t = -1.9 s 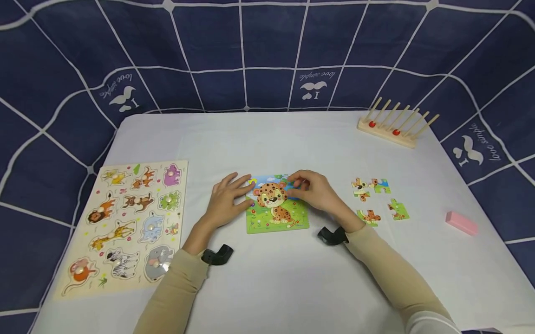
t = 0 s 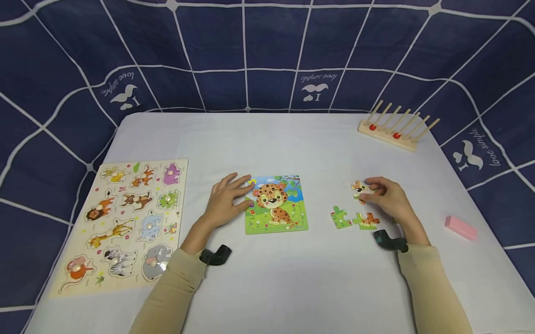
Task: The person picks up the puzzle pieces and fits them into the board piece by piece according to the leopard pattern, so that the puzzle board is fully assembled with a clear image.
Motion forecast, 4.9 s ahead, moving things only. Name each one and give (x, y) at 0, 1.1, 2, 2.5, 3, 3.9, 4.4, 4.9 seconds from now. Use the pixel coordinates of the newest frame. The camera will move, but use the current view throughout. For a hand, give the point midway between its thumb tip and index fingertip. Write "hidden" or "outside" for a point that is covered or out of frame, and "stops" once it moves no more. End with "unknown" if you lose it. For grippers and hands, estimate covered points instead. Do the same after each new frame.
leopard face puzzle piece: (361, 190) (362, 190) (352, 184) (294, 188) (276, 194) (274, 198) stops
right hand: (363, 189) (362, 193) (354, 182) (293, 189) (276, 195) (272, 199) (271, 202) (269, 203)

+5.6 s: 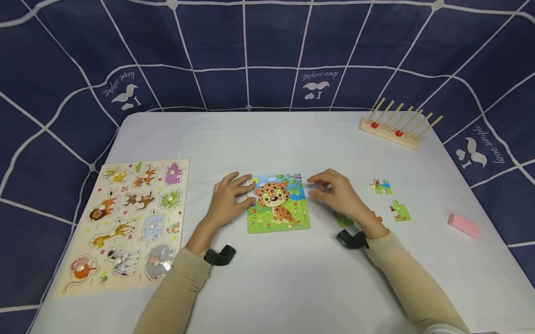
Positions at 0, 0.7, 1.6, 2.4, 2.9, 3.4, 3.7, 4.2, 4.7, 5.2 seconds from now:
blue and green puzzle piece: (382, 186) (382, 186) (382, 186) (382, 186) (383, 185) (373, 177) (345, 180) (298, 191) (293, 198) (293, 198)
right hand: (308, 188) (398, 173) (386, 184) (385, 187) (390, 185) (381, 176) (352, 178) (306, 187) (295, 194) (294, 196)

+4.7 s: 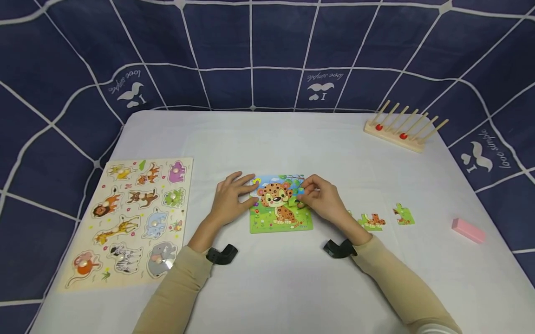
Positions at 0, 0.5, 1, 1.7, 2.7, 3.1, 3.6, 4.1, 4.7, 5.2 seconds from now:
green grass corner puzzle piece: (346, 218) (346, 218) (346, 218) (346, 218) (346, 218) (346, 218) (347, 218) (346, 217) (343, 208) (303, 208)
right hand: (298, 195) (297, 197) (295, 199) (305, 191) (361, 204) (355, 209) (349, 216) (350, 221) (348, 214) (306, 212)

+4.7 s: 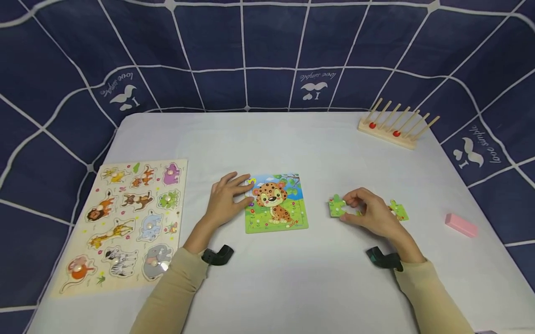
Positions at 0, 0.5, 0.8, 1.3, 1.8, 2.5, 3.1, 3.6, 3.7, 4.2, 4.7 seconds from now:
green grass corner puzzle piece: (337, 206) (297, 207) (266, 212) (260, 217) stops
right hand: (342, 212) (301, 211) (270, 217) (261, 221) (259, 221) (257, 221) (262, 216) (331, 206) (348, 205) (380, 208) (372, 216)

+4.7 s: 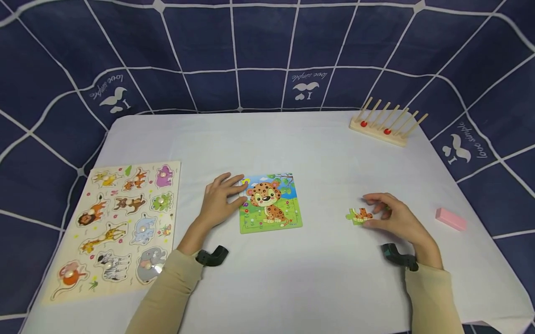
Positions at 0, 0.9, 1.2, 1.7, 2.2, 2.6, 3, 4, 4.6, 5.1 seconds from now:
leopard body puzzle piece: (360, 216) (360, 215) (359, 212) (347, 201) (299, 207) (276, 213) (272, 215) stops
right hand: (364, 213) (363, 218) (363, 214) (353, 200) (302, 204) (278, 209) (274, 213) (270, 216) (273, 213) (331, 198)

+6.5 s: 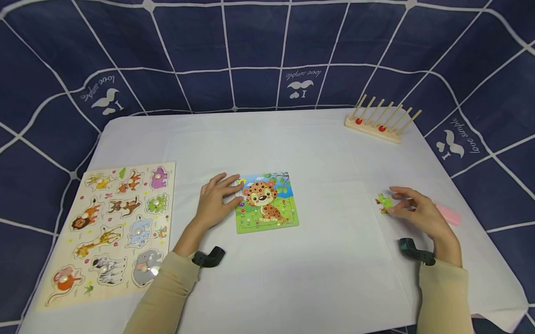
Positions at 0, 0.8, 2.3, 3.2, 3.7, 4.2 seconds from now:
green puzzle piece with leopard tail: (385, 203) (385, 202) (372, 192) (283, 204) (282, 209) (283, 211)
right hand: (392, 201) (387, 206) (377, 192) (283, 206) (282, 210) (283, 211)

